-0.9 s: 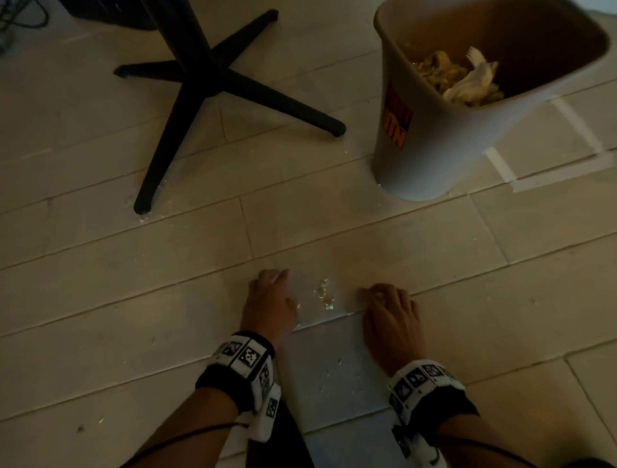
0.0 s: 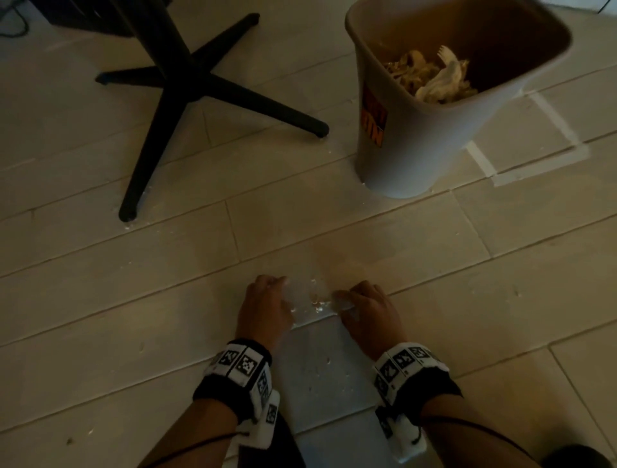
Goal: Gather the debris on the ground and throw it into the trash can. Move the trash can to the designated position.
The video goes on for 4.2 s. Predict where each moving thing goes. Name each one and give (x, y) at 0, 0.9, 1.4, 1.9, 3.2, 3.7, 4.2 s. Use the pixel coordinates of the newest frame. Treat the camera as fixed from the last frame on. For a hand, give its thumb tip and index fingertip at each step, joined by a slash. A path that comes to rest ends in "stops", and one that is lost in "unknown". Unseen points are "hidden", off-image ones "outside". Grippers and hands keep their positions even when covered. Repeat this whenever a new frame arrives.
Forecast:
left hand: (279, 301)/(286, 274) (301, 317)/(311, 288) (329, 310)/(323, 288) (328, 318)/(335, 311) (440, 32)/(466, 17) (314, 137)/(320, 120) unknown
right hand: (343, 313)/(334, 302) (336, 294)/(325, 280) (340, 292)/(331, 292) (362, 291)/(361, 274) (379, 319)/(372, 301) (500, 142)/(501, 130) unknown

